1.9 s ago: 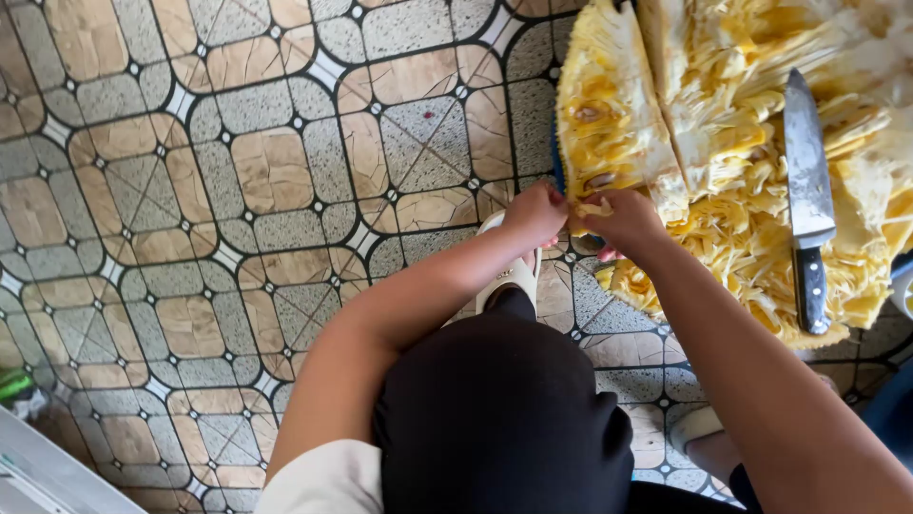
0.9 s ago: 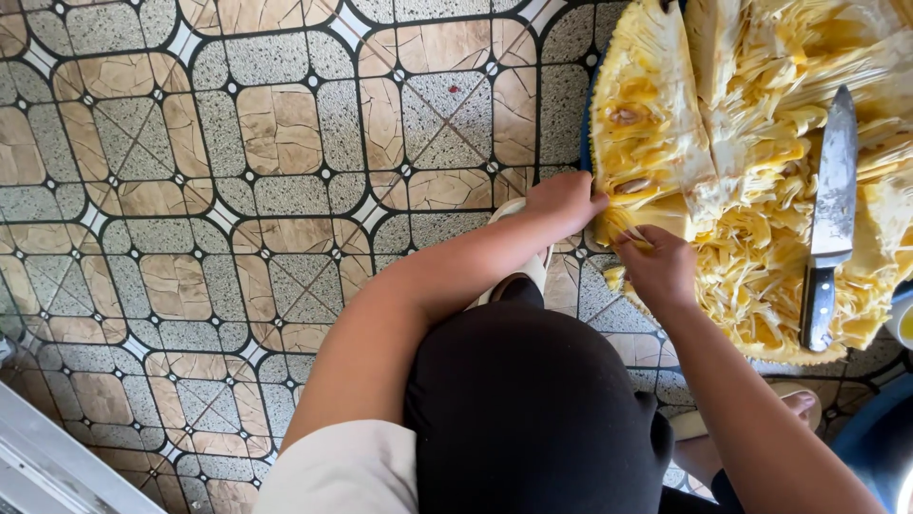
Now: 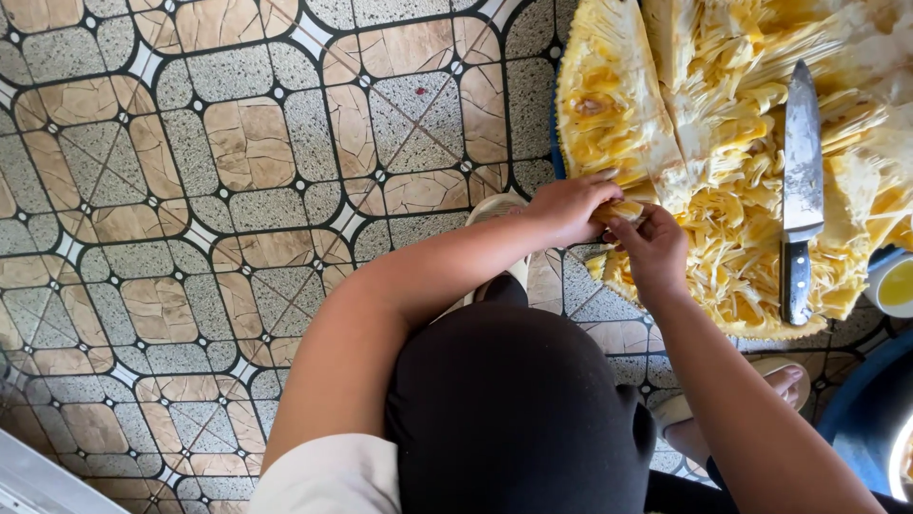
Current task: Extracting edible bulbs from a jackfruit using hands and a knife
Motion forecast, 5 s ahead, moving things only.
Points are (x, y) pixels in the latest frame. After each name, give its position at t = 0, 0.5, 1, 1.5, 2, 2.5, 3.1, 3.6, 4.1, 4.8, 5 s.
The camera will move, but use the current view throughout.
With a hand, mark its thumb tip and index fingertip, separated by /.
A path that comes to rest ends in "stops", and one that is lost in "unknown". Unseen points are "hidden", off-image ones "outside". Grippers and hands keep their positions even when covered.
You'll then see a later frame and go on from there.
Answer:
yellow jackfruit bulb: (619, 211) (620, 213) (598, 217) (593, 206) (583, 208) (573, 209) hidden hidden hidden (589, 211) (607, 223)
left hand: (600, 226)/(616, 199) (599, 215)/(615, 194) (594, 192)/(581, 194) (591, 188)/(581, 191) (583, 182)/(572, 207) (575, 175)/(568, 189) (571, 178)/(567, 184) (569, 180)/(563, 184) (571, 178)/(566, 183) (571, 181)/(564, 187) (583, 175)/(578, 189)
right hand: (610, 218)/(626, 207) (621, 223)/(624, 225) (592, 231)/(594, 212) (572, 216)/(600, 198) (566, 208)/(586, 202) (583, 223)/(588, 212) (583, 211)/(582, 199) (569, 222)/(578, 210) (567, 214)/(571, 211) (589, 232)/(590, 232) (614, 227)/(608, 222)

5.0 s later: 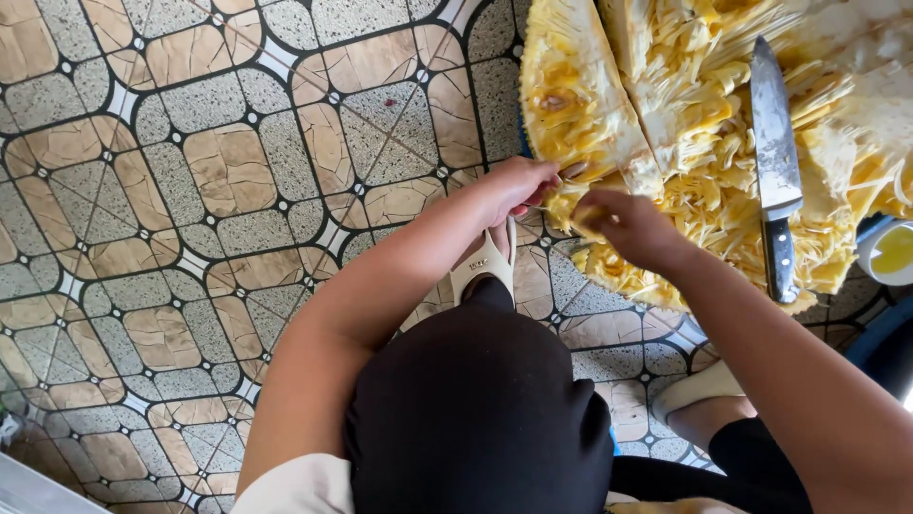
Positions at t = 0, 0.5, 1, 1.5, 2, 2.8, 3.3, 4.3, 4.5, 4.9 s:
black-handled kitchen knife: (776, 168) (776, 168) (776, 168) (776, 168) (776, 168) (725, 205) (638, 243) (632, 248) (636, 243) (640, 255)
yellow jackfruit bulb: (582, 218) (819, 130) hidden hidden hidden hidden hidden hidden hidden hidden
left hand: (557, 171)/(554, 186) (632, 201)/(647, 168) (570, 158)/(580, 143) (573, 194)/(582, 151) (587, 160)/(587, 115) (579, 174)/(567, 132) (580, 188)/(578, 108) (570, 182)/(580, 106) stops
right hand: (589, 221)/(583, 217) (865, 109)/(845, 89) unknown

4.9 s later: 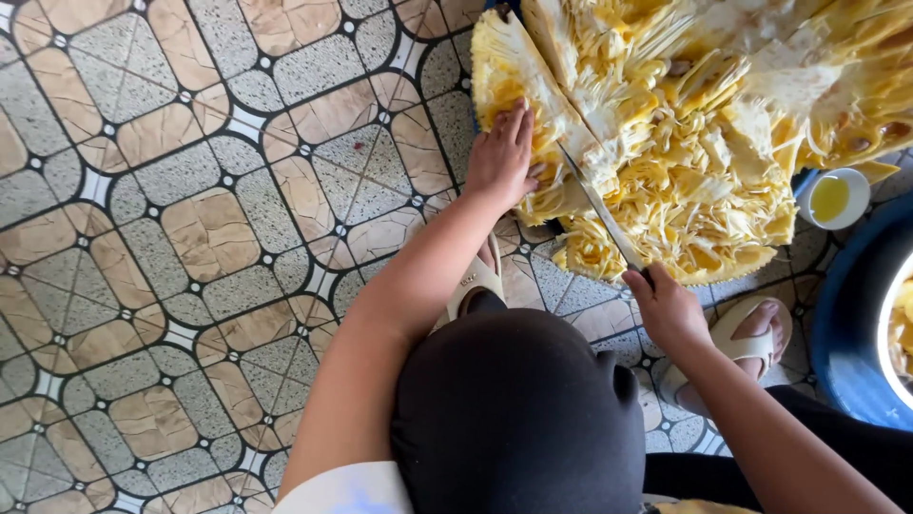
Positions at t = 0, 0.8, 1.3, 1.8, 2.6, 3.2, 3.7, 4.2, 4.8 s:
black-handled kitchen knife: (611, 228) (602, 210) (613, 222) (605, 230) (609, 226) (586, 211) (609, 227) (602, 220) (621, 223)
jackfruit wedge with rind: (532, 111) (533, 116) (531, 119) (526, 101) (533, 131) (530, 124) (528, 123) (532, 120) (532, 115)
left hand: (534, 182)/(528, 113) (537, 183)/(529, 110) (528, 135)/(521, 130) (548, 137)/(544, 122) (547, 102)/(532, 112) (527, 109)/(524, 107) (516, 114)/(515, 104) stops
right hand: (623, 269)/(637, 287) (612, 243)/(622, 257) (644, 260)/(645, 278) (633, 286)/(630, 302) (631, 278)/(634, 299) (608, 258)/(615, 280) (623, 264)/(628, 275) (610, 255)/(617, 265) (628, 255)/(642, 264)

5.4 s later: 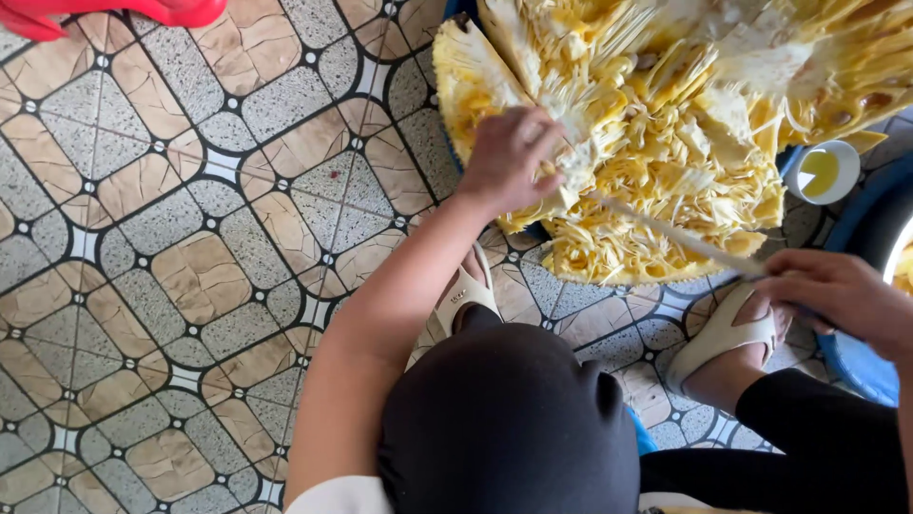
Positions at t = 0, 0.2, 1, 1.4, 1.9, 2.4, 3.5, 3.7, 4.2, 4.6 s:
black-handled kitchen knife: (720, 257) (727, 199) (623, 248) (605, 244) (583, 223) (573, 194) (572, 203) (572, 201) (585, 191) (571, 158)
pale strip of jackfruit core: hidden hidden hidden hidden hidden hidden hidden hidden (554, 159) (527, 106)
left hand: (555, 164)/(556, 126) (566, 193)/(583, 152) (565, 181)/(568, 165) (553, 189)/(557, 164) (553, 184)/(555, 160) (549, 183)/(552, 161) (551, 168)/(553, 143) (557, 160)/(557, 139) (539, 161)/(535, 151) (524, 163)/(521, 153)
right hand: (745, 280)/(748, 287) (721, 257)/(741, 262) (644, 281)/(644, 295) (630, 267)/(619, 278) (593, 248)/(593, 264) (583, 222)/(586, 243) (581, 216)/(582, 240) (579, 216)/(580, 239) (592, 217)/(596, 237) (589, 191)/(596, 210)

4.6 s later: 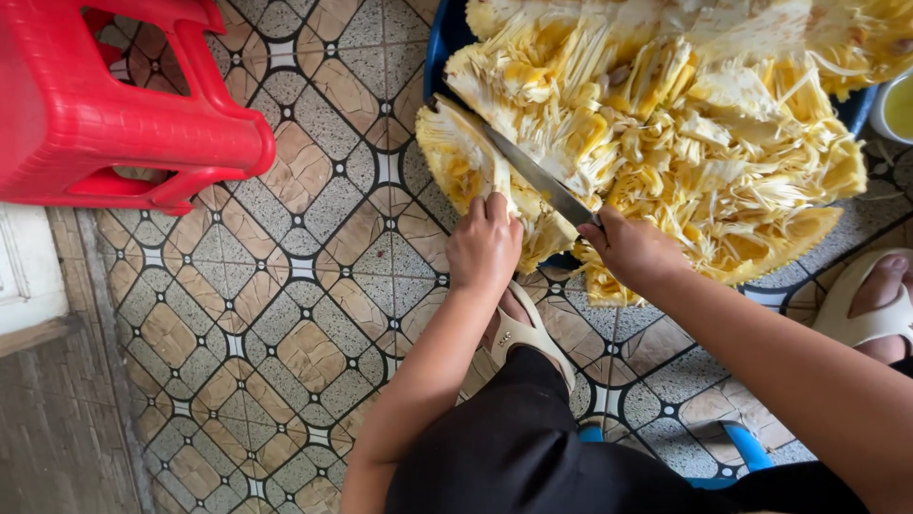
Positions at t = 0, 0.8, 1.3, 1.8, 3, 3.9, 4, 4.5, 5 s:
black-handled kitchen knife: (561, 198) (510, 181) (585, 239) (598, 240) (527, 213) (548, 242) (542, 234) (523, 240) (511, 224)
jackfruit wedge with rind: (475, 171) (473, 186) (478, 195) stops
pale strip of jackfruit core: (496, 171) (480, 177) (469, 186) (509, 167) (521, 157) hidden hidden hidden hidden
left hand: (511, 220)/(501, 216) (481, 227)/(474, 222) (473, 196)/(461, 184) (566, 138)/(565, 151) (584, 127)/(566, 124) (560, 118)/(555, 123) (522, 98)/(536, 126) (518, 99)/(486, 66) (480, 81)/(454, 69)
right hand: (584, 228)/(605, 238) (515, 207)/(549, 213) (598, 254)/(623, 271) (621, 259)/(649, 263) (586, 232)/(603, 254) (565, 203)/(594, 242) (568, 211)/(600, 248) (554, 223)/(585, 262) (546, 219)/(571, 260)

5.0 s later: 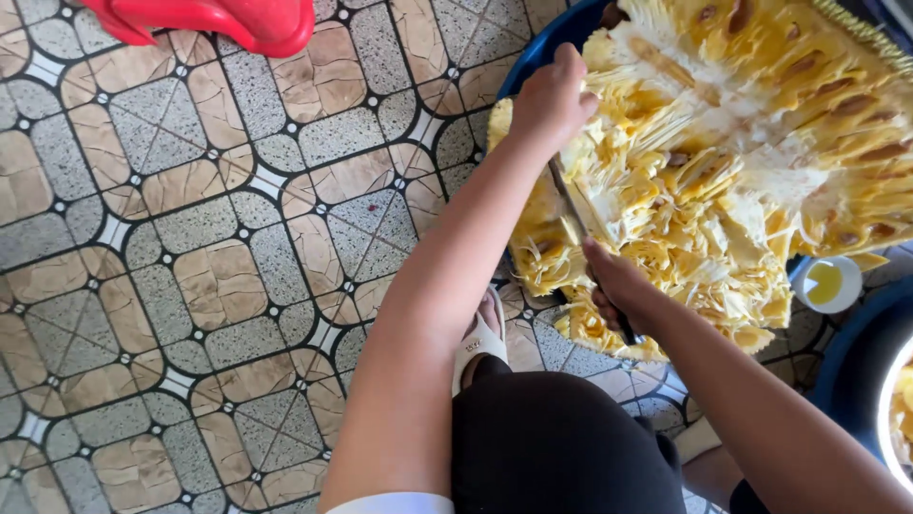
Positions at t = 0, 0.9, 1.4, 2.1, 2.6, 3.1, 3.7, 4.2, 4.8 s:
black-handled kitchen knife: (579, 228) (584, 212) (671, 250) (694, 217) stops
jackfruit wedge with rind: (544, 214) (544, 214) (544, 214) (544, 214) (545, 210) (544, 204) (535, 202) (536, 194) (526, 180)
pale strip of jackfruit core: hidden (539, 64) (549, 49) (602, 79) (578, 61) (602, 25) (616, 27) hidden hidden
left hand: (587, 93)/(574, 70) (515, 7)/outside outside (584, 33)/(561, 31) (551, 161)/(499, 96) (540, 144)/(508, 94) (535, 150)/(519, 97) (546, 138)/(532, 93) (546, 244)/(571, 235)
right hand: (583, 241)/(593, 285) (581, 232)/(581, 259) (667, 287)/(661, 299) (583, 109)/(613, 104) (572, 45)/(593, 48) outside outside unknown

